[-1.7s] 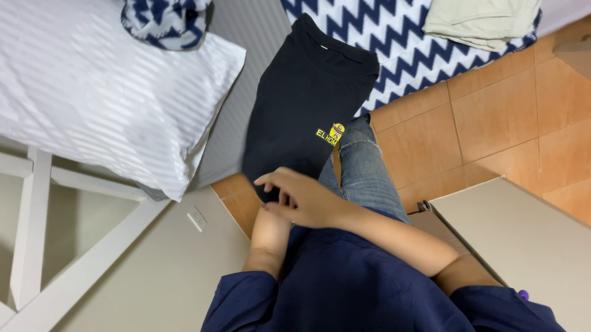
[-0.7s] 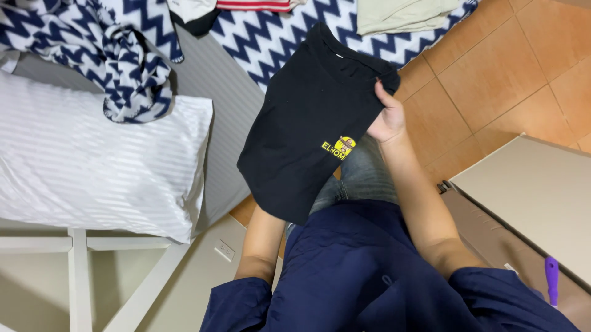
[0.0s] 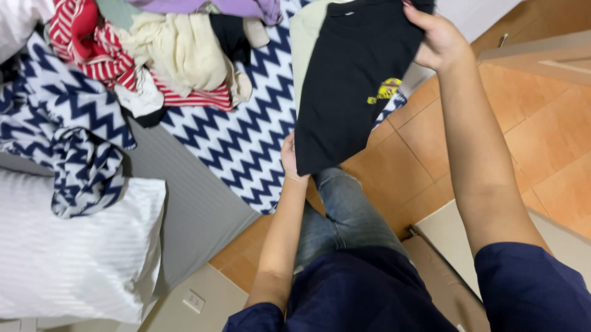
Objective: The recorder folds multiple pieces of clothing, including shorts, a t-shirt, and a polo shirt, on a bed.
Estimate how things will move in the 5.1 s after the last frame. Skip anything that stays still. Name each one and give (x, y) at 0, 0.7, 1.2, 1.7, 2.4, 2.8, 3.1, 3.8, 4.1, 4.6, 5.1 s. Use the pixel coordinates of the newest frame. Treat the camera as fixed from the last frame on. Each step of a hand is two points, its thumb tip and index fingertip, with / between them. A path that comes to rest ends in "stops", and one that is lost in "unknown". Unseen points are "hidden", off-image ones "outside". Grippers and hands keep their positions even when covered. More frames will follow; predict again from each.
black t-shirt with yellow logo: (356, 78) (334, 63) (335, 55) (349, 22) (329, 71) (325, 72) (343, 14) stops
red and white striped polo shirt: (103, 53) (103, 53) (103, 53) (103, 53) (103, 53) (103, 53) (103, 53) (103, 53) (103, 53) (103, 53) (86, 21)
left hand: (293, 134)/(306, 129) (324, 105)/(316, 86) (323, 92)/(308, 54) (297, 32)/outside (295, 122)/(291, 106) (295, 121)/(287, 112) (324, 117)/(310, 78) (258, 93)/(244, 79) (209, 102)/(178, 87) (150, 114)/(123, 104) (102, 34)/(83, 31)
right hand: (408, 13)/(396, 8) (363, 101)/(369, 103) (378, 92)/(375, 88) (418, 4)/outside (371, 114)/(376, 103) (368, 106)/(374, 99) (330, 92)/(336, 66) (336, 109)/(346, 86) (257, 97)/(257, 74) (150, 86)/(136, 69) (186, 98)/(180, 84)

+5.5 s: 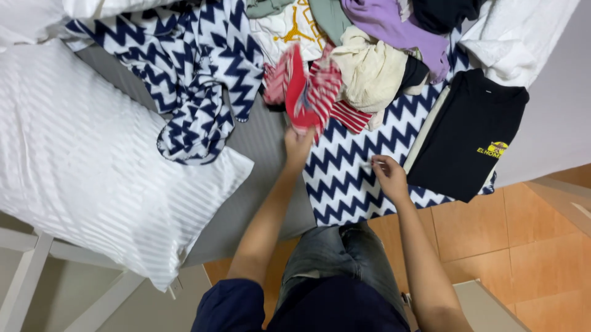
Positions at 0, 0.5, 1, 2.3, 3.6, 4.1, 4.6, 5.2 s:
red and white striped polo shirt: (305, 90) (334, 253) (326, 275) (332, 185) (352, 195) (330, 206) (385, 248) (358, 214)
cream garment: (371, 74) (362, 129) (391, 154) (391, 154) hidden hidden hidden hidden
left hand: (313, 129)/(309, 121) (364, 296)/(365, 282) outside (282, 192)/(278, 180) (242, 253)/(242, 256) (199, 269)/(201, 261) (203, 328)/(207, 325) (277, 285)/(275, 281)
right hand: (375, 166)/(375, 158) (347, 233)/(343, 215) (435, 245)/(444, 231) (394, 183)/(397, 171) (446, 211)/(459, 205) unknown

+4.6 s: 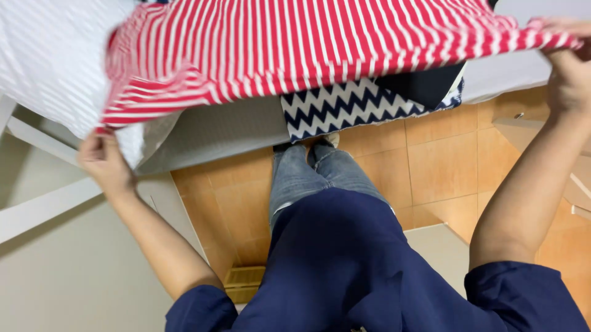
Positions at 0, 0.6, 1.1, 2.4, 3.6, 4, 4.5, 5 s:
red and white striped polo shirt: (309, 41) (315, 100) (315, 89) (322, 86) (321, 90) (322, 91) (319, 98) (321, 96)
left hand: (110, 128)/(116, 131) (227, 171)/(225, 169) (200, 126)/(198, 121) (229, 125)/(218, 122) (231, 132)/(219, 128) (211, 132)/(205, 124) (210, 147)/(206, 141) (226, 109)/(209, 101)
right hand: (525, 52)/(534, 43) (426, 129)/(428, 123) (440, 80)/(440, 75) (416, 89)/(425, 82) (409, 81)/(420, 76) (421, 91)/(422, 85) (420, 108)/(424, 102) (421, 87)/(433, 74)

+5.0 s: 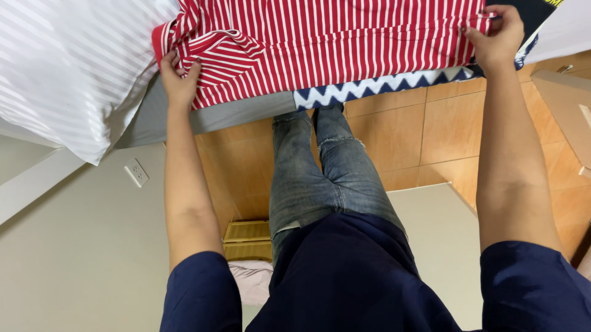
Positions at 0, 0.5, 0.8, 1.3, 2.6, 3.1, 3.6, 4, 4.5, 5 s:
red and white striped polo shirt: (328, 44) (321, 53) (308, 63) (289, 68) (289, 59) (288, 52) (286, 45) (296, 59) (276, 49) (280, 39)
left hand: (197, 63)/(173, 51) (197, 72)/(187, 62) (191, 73)/(183, 65) (170, 100)/(169, 92) (166, 43)/(155, 30) (172, 3)/(175, 8) outside (168, 37)/(167, 31) outside (117, 34)/(118, 24)
right hand: (467, 31)/(490, 11) (438, 45)/(469, 20) (289, 71)/(295, 51) (213, 86)/(210, 80) (391, 19)/(396, 12) unknown

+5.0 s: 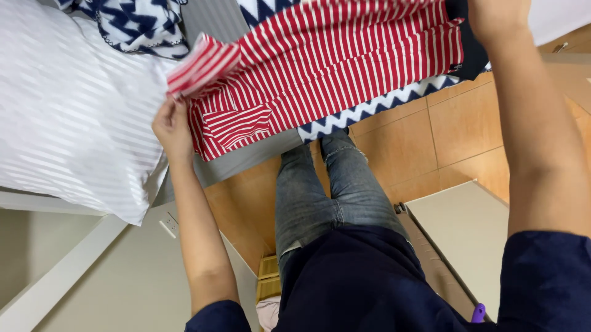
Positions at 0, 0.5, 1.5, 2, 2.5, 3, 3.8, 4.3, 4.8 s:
red and white striped polo shirt: (319, 69) (308, 80) (323, 81) (330, 72) (328, 67) (329, 66) (312, 79) (313, 79) (328, 78)
left hand: (180, 100)/(179, 91) (188, 129)/(179, 121) (189, 97)/(183, 97) (185, 96)/(183, 103) (191, 101)/(185, 105) (206, 112)/(188, 110) (219, 137)/(207, 119) (224, 138)/(219, 138) (245, 132)/(237, 129)

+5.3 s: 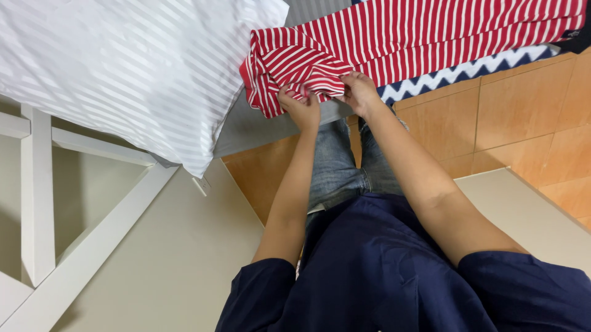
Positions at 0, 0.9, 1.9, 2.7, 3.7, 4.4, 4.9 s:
red and white striped polo shirt: (406, 41) (411, 27) (422, 12) (414, 28) (360, 21) (297, 30) (292, 23)
left hand: (313, 92)/(286, 84) (278, 74)/(264, 60) (268, 30)/(261, 10) (362, 64)/(336, 28) (415, 22)/(406, 0) (244, 57)/(240, 45) (245, 56)/(225, 39)
right hand: (343, 75)/(341, 74) (367, 60)/(373, 47) outside outside (433, 35)/(433, 1) (308, 54)/(299, 30) (344, 4)/outside

